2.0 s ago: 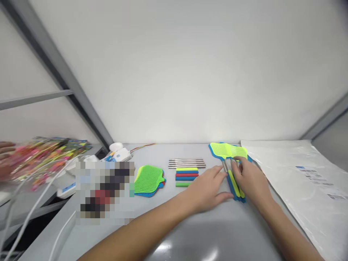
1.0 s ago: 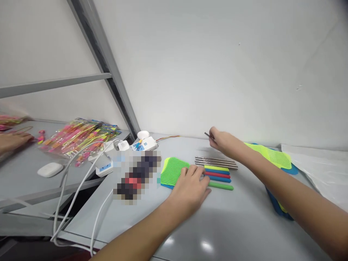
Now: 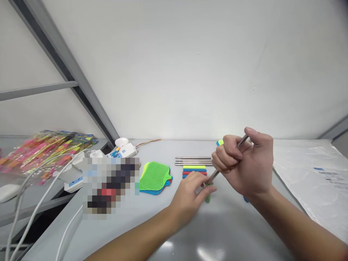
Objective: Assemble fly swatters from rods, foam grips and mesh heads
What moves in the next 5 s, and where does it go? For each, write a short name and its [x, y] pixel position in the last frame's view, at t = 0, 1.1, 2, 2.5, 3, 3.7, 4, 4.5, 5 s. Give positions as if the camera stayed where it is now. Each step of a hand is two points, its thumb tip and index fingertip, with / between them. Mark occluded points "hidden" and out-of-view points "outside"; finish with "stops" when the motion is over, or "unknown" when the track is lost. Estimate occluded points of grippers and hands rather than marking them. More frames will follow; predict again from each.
telescopic metal rod: [226, 159] [215, 171] [207, 184] [214, 189] [232, 175] [229, 167] [210, 182] [189, 190] [200, 181]
green foam grip: [207, 193] [206, 192] [207, 197] [208, 199] [218, 189] [217, 184] [198, 191] [185, 197] [192, 197]
left hand: [215, 187]/[213, 187] [217, 198]/[214, 191] [216, 200]/[216, 197] [217, 208]/[216, 196] [215, 204]/[204, 209] [209, 194]/[208, 211] [182, 168]/[204, 183] [181, 171]/[199, 192] [197, 179]/[192, 209]
right hand: [244, 125]/[247, 157] [228, 146]/[237, 177] [208, 168]/[218, 193] [211, 168]/[220, 193] [246, 136]/[254, 163] [240, 135]/[249, 156] [233, 152]/[237, 180] [207, 172]/[215, 199] [210, 151]/[217, 173]

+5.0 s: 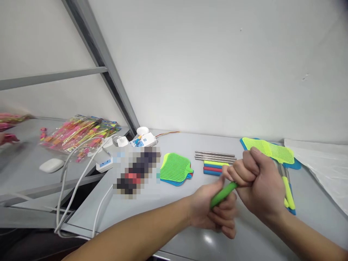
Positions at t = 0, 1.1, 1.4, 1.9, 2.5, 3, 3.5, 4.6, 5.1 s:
telescopic metal rod: [242, 179] [218, 184] [220, 185] [223, 183] [226, 184] [224, 189] [223, 185] [246, 179] [233, 180]
green foam grip: [223, 194] [216, 219] [217, 220] [216, 218] [216, 219] [214, 223] [215, 204] [206, 217] [203, 218]
green mesh swatter head: [175, 167] [173, 169] [185, 140] [249, 132] [252, 137] [245, 140] [249, 137] [323, 116] [288, 122]
left hand: [225, 175]/[222, 207] [232, 185]/[235, 219] [232, 183]/[237, 220] [229, 178]/[237, 209] [230, 180]/[237, 211] [225, 177]/[232, 210] [222, 171]/[228, 197] [232, 183]/[230, 203] [228, 178]/[235, 197]
right hand: [248, 147]/[257, 173] [176, 164]/[184, 160] [193, 136]/[196, 141] [255, 138]/[250, 131] [260, 141]/[254, 133] [253, 146]/[247, 134] [257, 144]/[249, 134] [295, 131]/[278, 137] [257, 145]/[245, 155]

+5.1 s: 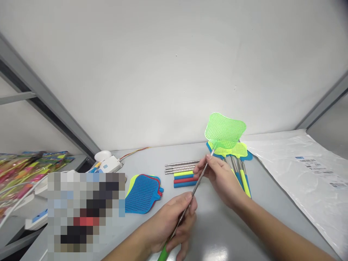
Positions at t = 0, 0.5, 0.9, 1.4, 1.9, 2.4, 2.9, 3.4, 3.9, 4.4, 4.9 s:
telescopic metal rod: [193, 194] [200, 188] [205, 179] [218, 164] [238, 168] [253, 159] [246, 149] [249, 154] [251, 148] [248, 141] [242, 144]
green foam grip: [165, 251] [160, 245] [157, 251] [159, 248] [159, 255] [154, 257] [154, 253] [186, 218] [188, 208] [186, 206] [183, 203]
green mesh swatter head: [224, 130] [247, 123] [249, 110] [269, 93] [319, 82] outside [315, 69] hidden hidden hidden [295, 84]
left hand: [191, 192]/[197, 212] [190, 193]/[191, 213] [190, 194]/[192, 213] [192, 197]/[195, 215] [198, 208]/[196, 228] [197, 207]/[193, 229] [194, 203]/[191, 224] [194, 207]/[195, 225] [193, 198]/[195, 216] [191, 196]/[193, 213] [187, 193]/[191, 209]
right hand: [208, 154]/[201, 166] [226, 141]/[220, 150] [213, 151]/[208, 168] [218, 150]/[203, 163] [258, 131]/[247, 145] [260, 133]/[255, 147] [219, 164]/[211, 186] [236, 149]/[235, 166] [224, 158]/[216, 174] [231, 149]/[212, 156] [233, 146]/[214, 149]

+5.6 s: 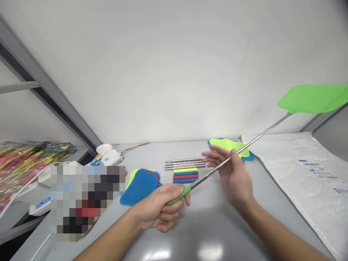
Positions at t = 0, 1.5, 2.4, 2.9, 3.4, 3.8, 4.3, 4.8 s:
telescopic metal rod: [238, 152] [197, 182] [264, 151] [240, 161] [236, 163] [236, 163] hidden hidden
green foam grip: [178, 196] [178, 197] [252, 174] [241, 182] [242, 184] [242, 185] [240, 187] [236, 188]
green mesh swatter head: [314, 99] [238, 153] [292, 103] [238, 137] [231, 143] [231, 145] [225, 149] [225, 149]
left hand: [184, 187]/[187, 202] [184, 186]/[188, 203] [204, 219]/[215, 214] [201, 214]/[210, 213] [199, 212]/[208, 210] [200, 211]/[208, 210] [203, 212]/[206, 205] [196, 205]/[198, 205]
right hand: [232, 149]/[212, 148] [218, 159]/[199, 159] [254, 154]/[251, 168] [238, 161]/[241, 171] [239, 166]/[239, 169] [238, 165]/[238, 168] [215, 162]/[217, 161] [181, 161]/[181, 161]

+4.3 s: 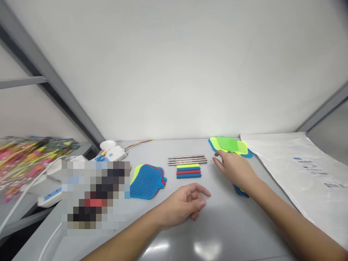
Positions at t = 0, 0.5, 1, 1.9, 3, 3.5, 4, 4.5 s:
telescopic metal rod: [186, 157] [185, 157] [199, 132] [230, 158] [210, 158] [211, 164] [210, 177] [197, 185]
blue foam grip: [189, 176] [189, 176] [189, 176] [194, 186] [200, 186] [198, 183] [187, 193] [183, 197]
left hand: [207, 202]/[209, 197] [200, 196]/[201, 196] [179, 181]/[177, 182] [198, 189]/[197, 190] [200, 187]/[204, 191] [194, 178]/[200, 185] [179, 167]/[197, 183] [177, 169]/[187, 191]
right hand: [216, 157]/[217, 157] [183, 157]/[183, 157] [197, 136]/[197, 135] [248, 140]/[235, 165] [207, 150]/[213, 175] [212, 149]/[204, 158] [220, 152]/[216, 182] [200, 167]/[201, 195]

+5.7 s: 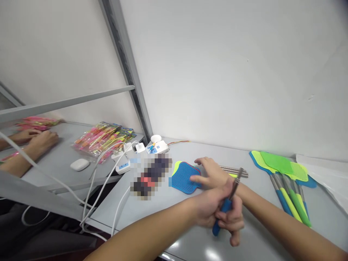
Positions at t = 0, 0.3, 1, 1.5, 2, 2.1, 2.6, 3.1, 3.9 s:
telescopic metal rod: [232, 193] [239, 203] [242, 204] [241, 195] [241, 195] [241, 195] [237, 197] [238, 197] [236, 204]
blue foam grip: [221, 217] [218, 228] [221, 229] [225, 221] [222, 221] [222, 220] [219, 216] [218, 219] [215, 228]
blue mesh swatter head: [185, 178] [184, 177] [254, 141] [268, 165] [268, 166] [269, 166] [268, 172] [268, 169] [272, 172]
left hand: [230, 178]/[229, 219] [232, 191]/[233, 251] [243, 194]/[246, 246] [243, 191]/[256, 220] [241, 190]/[247, 218] [241, 190]/[247, 218] [240, 189]/[237, 213] [243, 190]/[239, 212] [246, 192]/[240, 211]
right hand: [192, 178]/[194, 164] [187, 194]/[185, 164] [253, 145]/[255, 157] [271, 166]/[267, 178] [269, 169]/[263, 172] [268, 169]/[264, 173] [262, 174]/[267, 189] [259, 175]/[265, 193] [250, 186]/[246, 188]

